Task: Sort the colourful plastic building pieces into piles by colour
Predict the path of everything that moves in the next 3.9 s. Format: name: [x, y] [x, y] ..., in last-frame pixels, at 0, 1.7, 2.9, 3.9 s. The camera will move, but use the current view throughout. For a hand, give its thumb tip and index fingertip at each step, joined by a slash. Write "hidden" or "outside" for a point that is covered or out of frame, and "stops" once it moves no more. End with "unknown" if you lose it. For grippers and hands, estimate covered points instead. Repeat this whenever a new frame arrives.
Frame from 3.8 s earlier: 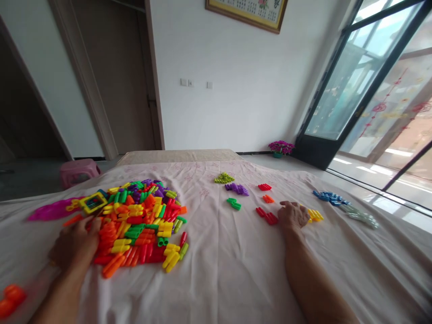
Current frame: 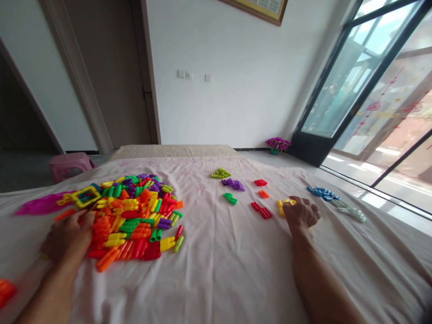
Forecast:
yellow two-prong building piece: [167, 243] [287, 198] hidden hidden
right hand: [289, 201]/[291, 198] [286, 198]/[290, 193] [189, 210]/[180, 208] [213, 196]/[210, 192]

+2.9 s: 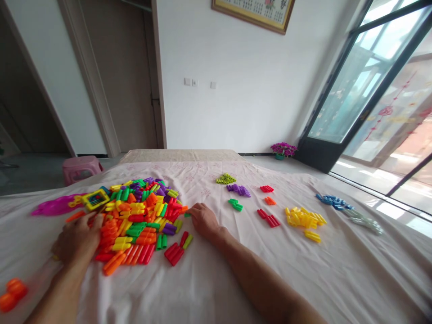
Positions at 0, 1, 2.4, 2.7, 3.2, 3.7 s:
small green building piece: [187, 215] hidden [231, 200] [232, 202] [234, 206] [234, 206]
small lime building piece: [179, 227] [179, 227] [179, 227] [179, 227] [178, 227] [199, 198]
right hand: [194, 215]/[185, 213] [218, 201]/[215, 197] [229, 199]/[229, 199] [220, 200]/[218, 199] [184, 228]/[174, 225] [200, 203]/[200, 194]

